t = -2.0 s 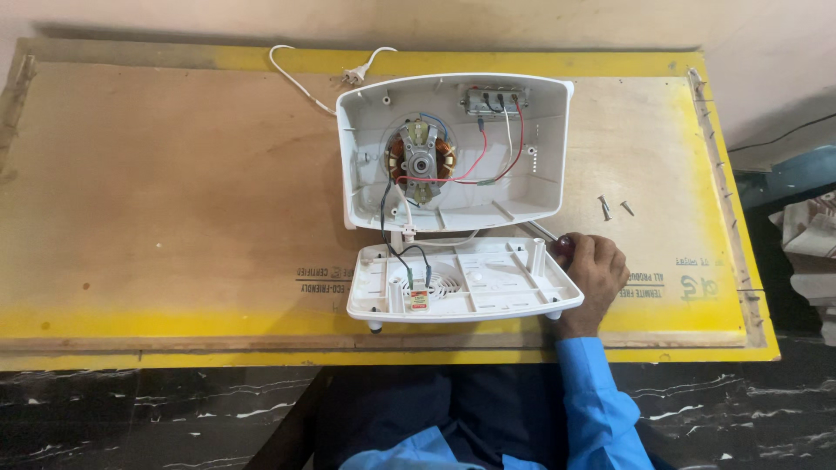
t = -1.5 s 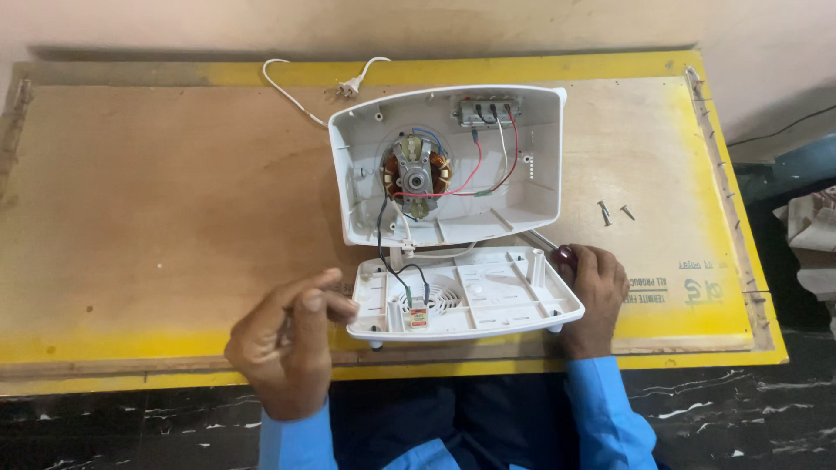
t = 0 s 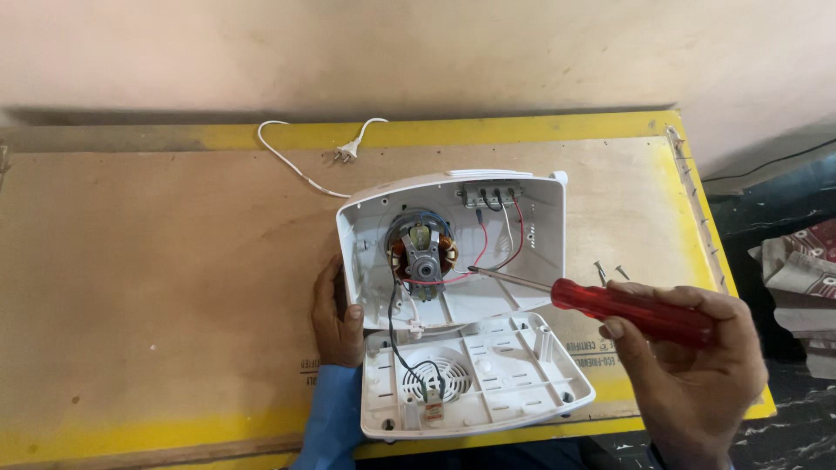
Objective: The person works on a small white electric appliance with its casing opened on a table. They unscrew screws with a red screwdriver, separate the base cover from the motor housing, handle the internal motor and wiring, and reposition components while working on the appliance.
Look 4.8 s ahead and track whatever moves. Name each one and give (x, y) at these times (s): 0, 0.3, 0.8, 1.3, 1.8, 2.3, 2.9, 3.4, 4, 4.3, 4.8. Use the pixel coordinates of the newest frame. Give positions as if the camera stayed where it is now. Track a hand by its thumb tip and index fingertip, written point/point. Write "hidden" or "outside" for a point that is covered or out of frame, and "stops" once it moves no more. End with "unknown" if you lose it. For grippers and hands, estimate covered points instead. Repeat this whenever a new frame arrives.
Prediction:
red-handled screwdriver: (594, 302) (551, 281) (532, 274) (532, 272) (532, 278) (525, 284) (677, 330) (592, 291) (576, 303) stops
white appliance motor housing: (452, 251) (452, 252) (452, 251) (452, 252) (452, 253) (453, 252) (454, 256) (469, 262) stops
white vented base cover: (470, 377) (472, 377) (468, 372) (469, 373) (467, 375) (466, 375) (472, 381) (480, 391) stops
left hand: (356, 308)/(338, 257) (357, 303)/(339, 256) (357, 301)/(340, 254) (358, 301)/(339, 256) (357, 302)/(341, 257) (356, 304)/(340, 256) (357, 296)/(340, 253) (411, 199)/(409, 177) (445, 201)/(440, 196) stops
right hand: (620, 318)/(663, 289) (569, 309)/(609, 271) (541, 299)/(576, 261) (543, 300)/(584, 266) (545, 303)/(585, 273) (538, 307)/(573, 273) (693, 300)/(738, 260) (569, 294)/(583, 274) (562, 307)/(579, 301) stops

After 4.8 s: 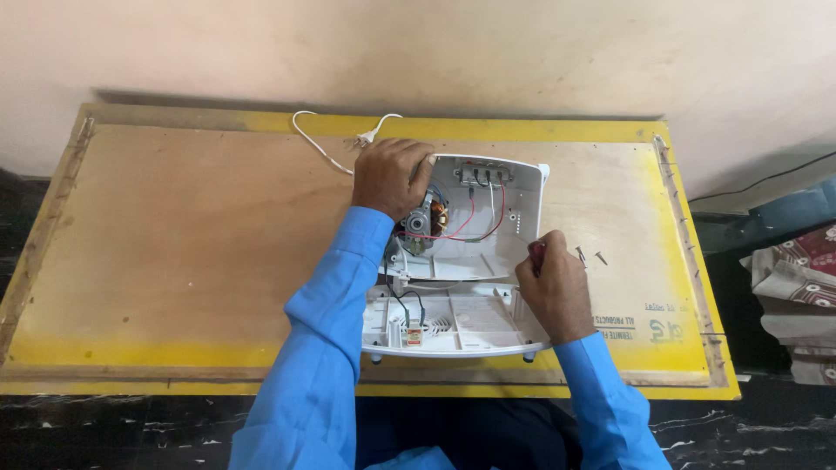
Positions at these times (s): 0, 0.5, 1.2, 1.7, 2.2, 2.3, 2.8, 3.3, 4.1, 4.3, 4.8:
red-handled screwdriver: (537, 252) (536, 250) (586, 278) (494, 239) (489, 240) (491, 239) (492, 238) (487, 239) (465, 229) stops
right hand: (527, 258)/(541, 252) (528, 257)/(541, 251) (629, 234)/(600, 242) (491, 261)/(505, 228) (487, 262)/(501, 229) (488, 261)/(502, 229) (488, 259)/(502, 229) (477, 262)/(494, 230) (453, 254)/(466, 221) stops

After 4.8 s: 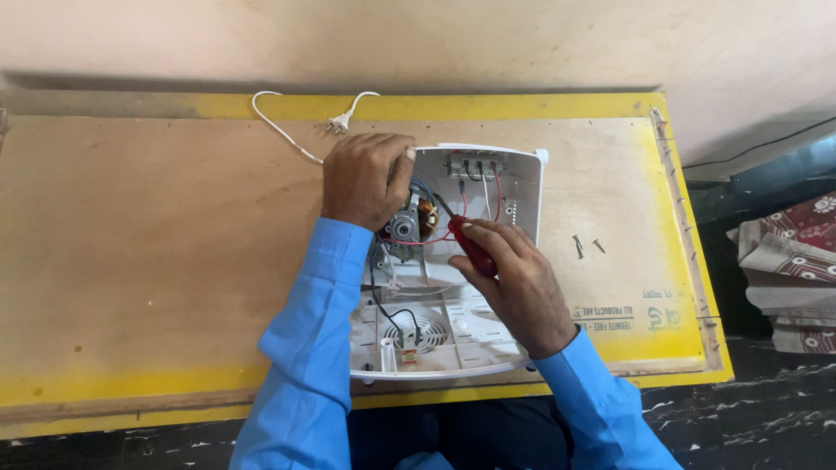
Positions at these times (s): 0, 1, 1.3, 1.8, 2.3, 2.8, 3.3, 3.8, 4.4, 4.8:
red-handled screwdriver: (465, 234) (469, 228) (472, 218) (474, 213) (520, 281) (467, 293) (469, 290) (505, 302) (490, 303) (489, 305)
right hand: (452, 266)/(467, 226) (460, 254)/(474, 220) (468, 240)/(482, 214) (483, 231)/(487, 206) (541, 293)/(549, 272) (487, 309)/(493, 285) (488, 304)/(491, 283) (544, 304)/(544, 289) (520, 314)/(522, 297) (521, 314)/(524, 297)

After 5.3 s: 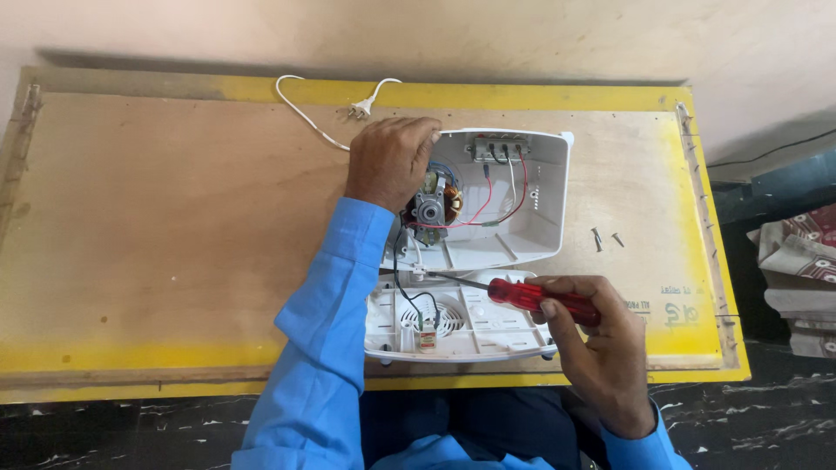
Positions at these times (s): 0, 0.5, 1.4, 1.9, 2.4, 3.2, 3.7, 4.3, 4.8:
red-handled screwdriver: (516, 294) (519, 313) (507, 313) (504, 306) (520, 315) (490, 304) (475, 309) (508, 314) (490, 299)
left hand: (436, 135)/(433, 132) (435, 137)/(432, 132) (436, 136)/(433, 132) (436, 137)/(434, 132) (434, 139)/(434, 130) (371, 200)/(351, 165) stops
right hand: (545, 303)/(549, 287) (549, 309)/(559, 283) (532, 306)/(540, 280) (527, 304)/(533, 281) (553, 302)/(556, 278) (517, 306)/(519, 284) (503, 304)/(502, 286) (538, 298)/(537, 282) (519, 294)/(521, 270)

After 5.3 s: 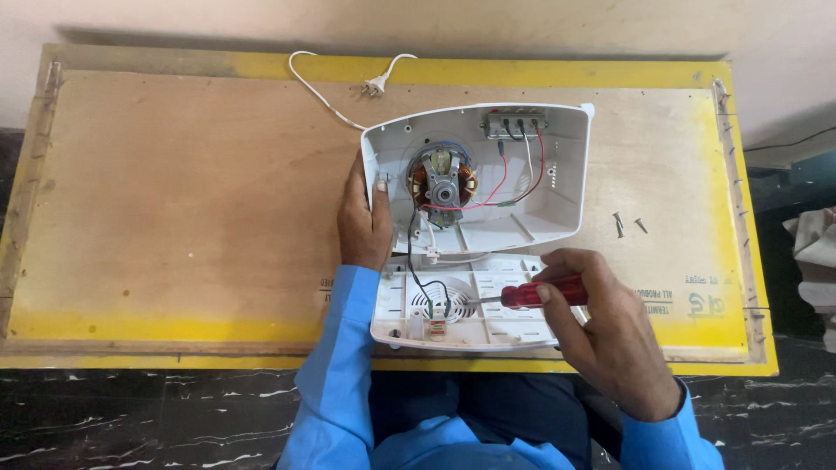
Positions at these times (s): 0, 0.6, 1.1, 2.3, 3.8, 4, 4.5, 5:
red-handled screwdriver: (524, 295) (554, 293) (575, 289) (561, 282) (579, 318) (579, 330) (639, 324) (609, 321)
right hand: (547, 290)/(556, 262) (593, 280)/(600, 247) (607, 281)/(617, 251) (579, 292)/(587, 261) (605, 323)/(613, 288) (624, 332)/(631, 297) (677, 327)/(719, 290) (629, 326)/(658, 306)

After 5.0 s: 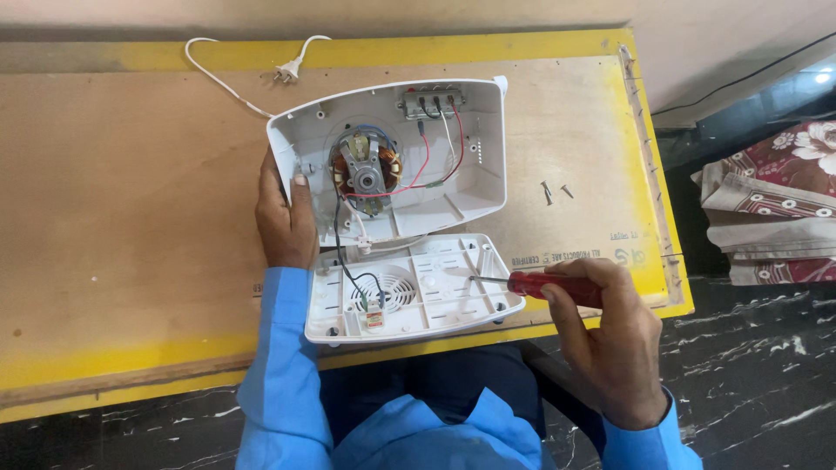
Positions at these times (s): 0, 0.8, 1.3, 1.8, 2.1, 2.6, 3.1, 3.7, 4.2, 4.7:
red-handled screwdriver: (533, 285) (536, 280) (538, 281) (530, 279) (507, 275) (524, 283) (549, 276) (543, 293) (560, 316) (653, 278)
left hand: (298, 178)/(277, 142) (299, 179)/(279, 141) (298, 178)/(277, 142) (298, 178)/(277, 142) (298, 177)/(277, 141) (299, 178)/(278, 141) (303, 181)/(279, 144) (441, 327)/(434, 294) (439, 331)/(439, 315) (438, 329)/(432, 320)
right hand: (551, 287)/(574, 264) (562, 274)/(584, 264) (560, 274)/(580, 265) (550, 276)/(569, 265) (531, 273)/(548, 263) (552, 272)/(565, 264) (601, 262)/(605, 260) (629, 265)/(614, 262) (646, 304)/(627, 283) (726, 276)/(737, 256)

